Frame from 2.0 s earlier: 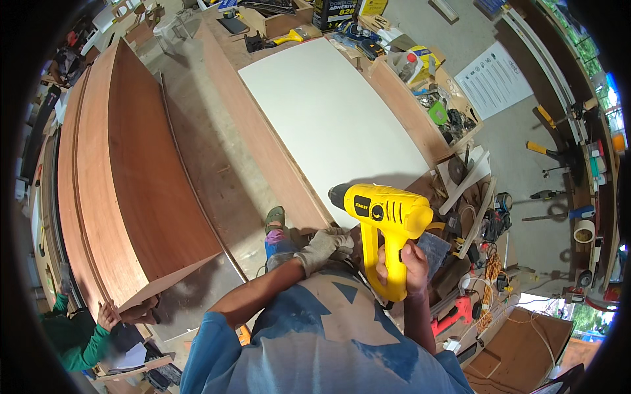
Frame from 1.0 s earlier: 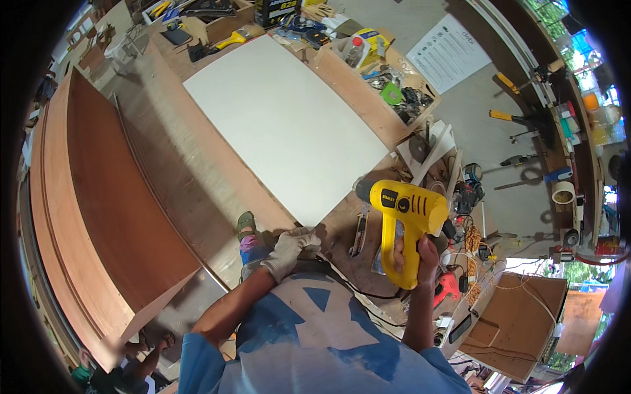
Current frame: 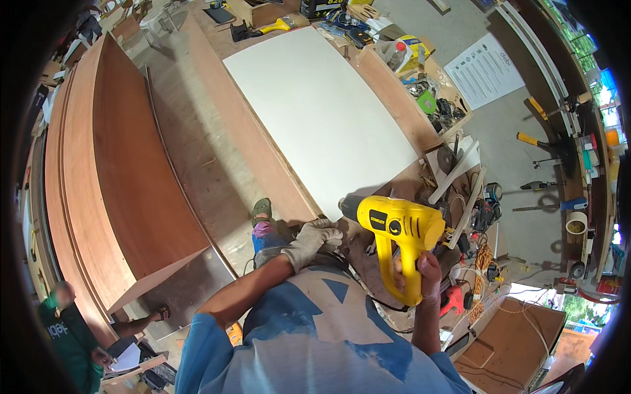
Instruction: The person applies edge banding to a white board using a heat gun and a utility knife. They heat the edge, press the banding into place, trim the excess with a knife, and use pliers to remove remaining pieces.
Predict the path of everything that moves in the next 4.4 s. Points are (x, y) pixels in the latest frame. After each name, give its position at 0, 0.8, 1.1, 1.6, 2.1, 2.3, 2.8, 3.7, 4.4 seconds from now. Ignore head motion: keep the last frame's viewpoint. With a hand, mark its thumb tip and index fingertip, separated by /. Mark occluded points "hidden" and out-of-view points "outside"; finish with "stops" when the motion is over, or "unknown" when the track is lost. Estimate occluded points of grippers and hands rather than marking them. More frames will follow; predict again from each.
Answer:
yellow heat gun: (396, 229) (362, 193) (365, 189) (396, 196) (384, 224) (374, 210) (414, 225) (420, 220) (362, 203)
right hand: (428, 256)/(401, 258) (395, 216)/(371, 212) (396, 209)/(373, 207) (420, 218)/(398, 213) (412, 249)/(387, 244) (405, 236)/(380, 232) (439, 249)/(418, 245) (437, 246)/(413, 240) (390, 229)/(366, 221)

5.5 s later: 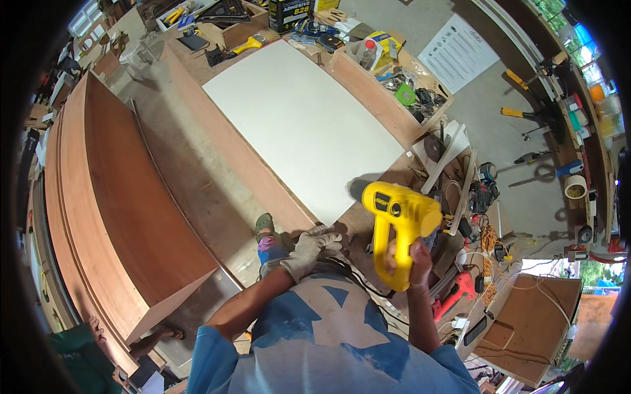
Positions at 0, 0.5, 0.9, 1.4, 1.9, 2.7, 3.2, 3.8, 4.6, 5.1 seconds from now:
yellow heat gun: (398, 215) (416, 208) (344, 203) (348, 203) (397, 232) (411, 217) (385, 209) (423, 221) (444, 262) (440, 262)
left hand: (332, 235)/(336, 229) (334, 236)/(337, 229) (334, 238)/(339, 229) (336, 235)/(340, 229) (333, 235)/(334, 229) (331, 235)/(334, 228) (333, 235)/(338, 229) (329, 236)/(329, 229) (324, 229)/(321, 228) (316, 224)/(319, 210)
right hand: (422, 242)/(398, 241) (431, 233)/(411, 227) (368, 230)/(350, 223) (376, 225)/(358, 221) (423, 253)/(401, 253) (428, 244)/(406, 242) (402, 237)/(385, 229) (417, 260)/(408, 243) (420, 287)/(442, 270) (399, 261)/(421, 252)

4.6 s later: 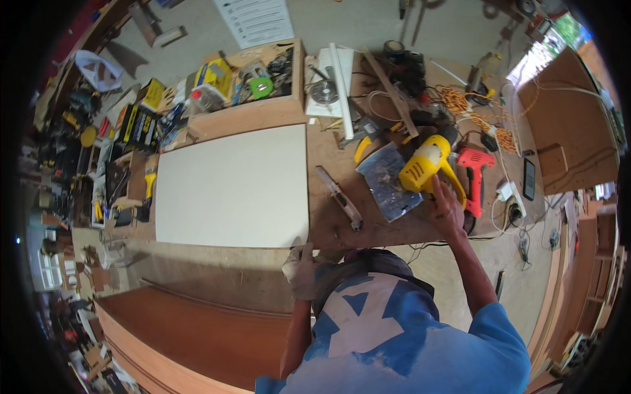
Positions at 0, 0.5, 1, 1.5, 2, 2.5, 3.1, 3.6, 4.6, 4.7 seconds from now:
utility knife: (340, 197) (340, 197) (345, 205) (310, 267) (303, 262) (297, 249) (277, 263) (284, 273) (276, 261) (272, 268)
white laminate sheet: (237, 187) (237, 187) (237, 187) (235, 173) (229, 170) (225, 174) (227, 176) (228, 171) stops
left hand: (311, 246)/(310, 246) (304, 247)/(294, 238) (304, 238)/(294, 231) (297, 229)/(286, 225) (297, 232)/(286, 225) (297, 222)/(287, 214) (299, 220)/(288, 211) (301, 208)/(292, 201) (298, 197)/(286, 200) (298, 197)/(286, 200)
right hand: (435, 205)/(437, 176) (389, 211)/(397, 187) (344, 221)/(353, 212) (300, 278)/(315, 265) (292, 278)/(310, 262) (287, 260)/(304, 246) (269, 275)/(283, 259) (277, 284)/(290, 268) (269, 276)/(280, 259) (269, 280)/(280, 263)

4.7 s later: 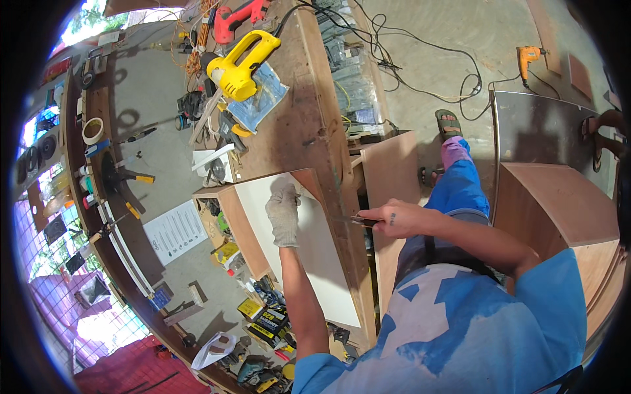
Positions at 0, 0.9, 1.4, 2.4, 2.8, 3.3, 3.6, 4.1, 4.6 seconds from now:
utility knife: (359, 221) (337, 206) (342, 214) (330, 188) (315, 188) (359, 213) (315, 184) (347, 225) (346, 229)
left hand: (290, 187)/(296, 199) (286, 186)/(295, 197) (311, 183)/(290, 186) (302, 193)/(294, 192) (301, 193)/(297, 192) (298, 195)/(298, 200) (296, 195)/(299, 201) (299, 197)/(297, 196) (322, 199)/(294, 198)
right hand: (375, 225)/(357, 209) (357, 215)/(342, 198) (358, 226)/(342, 205) (348, 197)/(331, 178) (331, 195)/(317, 181) (373, 222)/(356, 205) (327, 195)/(316, 177) (361, 233)/(346, 216) (360, 241)/(347, 221)

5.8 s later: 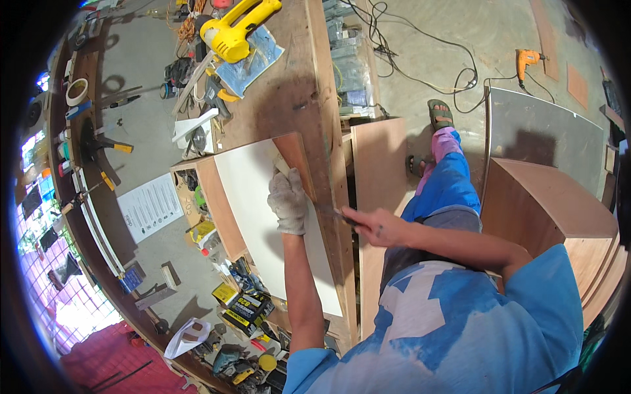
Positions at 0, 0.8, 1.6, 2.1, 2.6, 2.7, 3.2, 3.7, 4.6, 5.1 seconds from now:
utility knife: (343, 217) (317, 186) (349, 230) (362, 206) (312, 169) (322, 184) (359, 217) (354, 155) (300, 159) (330, 165)
left hand: (294, 172)/(289, 177) (294, 174)/(291, 178) (318, 187)/(274, 178) (309, 191)/(286, 186) (308, 187)/(300, 189) (308, 187)/(301, 189) (306, 184)/(299, 185) (305, 140)/(287, 159) (272, 153)/(280, 161) (281, 176)/(273, 161)
right hand: (359, 233)/(344, 212) (336, 199)/(321, 176) (366, 242)/(349, 221) (382, 225)/(366, 202) (327, 181)/(314, 161) (335, 192)/(318, 172) (379, 228)/(363, 207) (380, 177)/(367, 148) (317, 172)/(305, 155) (349, 183)/(332, 161)

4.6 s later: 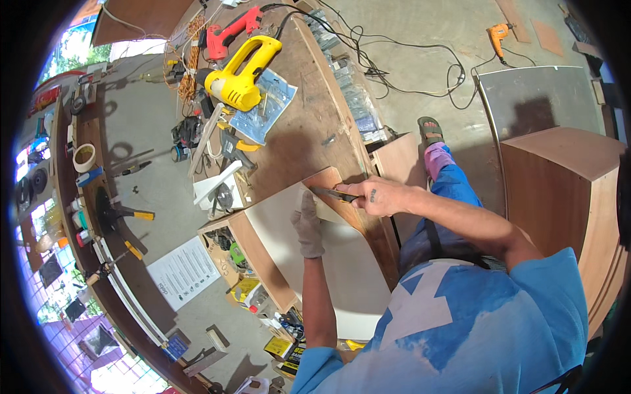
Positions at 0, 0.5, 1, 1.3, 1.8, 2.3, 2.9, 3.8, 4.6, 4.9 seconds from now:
utility knife: (338, 195) (372, 193) (349, 204) (395, 246) (404, 195) (359, 194) (329, 202) (334, 194) (411, 206) (331, 157)
white laminate sheet: (325, 262) (324, 262) (321, 260) (327, 265) (325, 270) (319, 260) (317, 266) (323, 270) (328, 276) (326, 271)
left hand: (307, 196)/(317, 202) (319, 217)/(307, 204) (316, 212)/(313, 204) (306, 207)/(313, 210) (324, 206)/(316, 183) (320, 224)/(319, 215) (319, 230)/(325, 211) (313, 228)/(322, 211) (322, 216)/(324, 207) (327, 212)/(327, 209)
right hand: (359, 204)/(341, 190) (395, 205)/(373, 189) (368, 211)/(348, 196) (416, 253)/(396, 239) (426, 212)/(412, 190) (381, 204)/(365, 187) (350, 209)/(331, 194) (353, 201)/(337, 186) (427, 216)/(413, 198) (335, 168)/(333, 151)

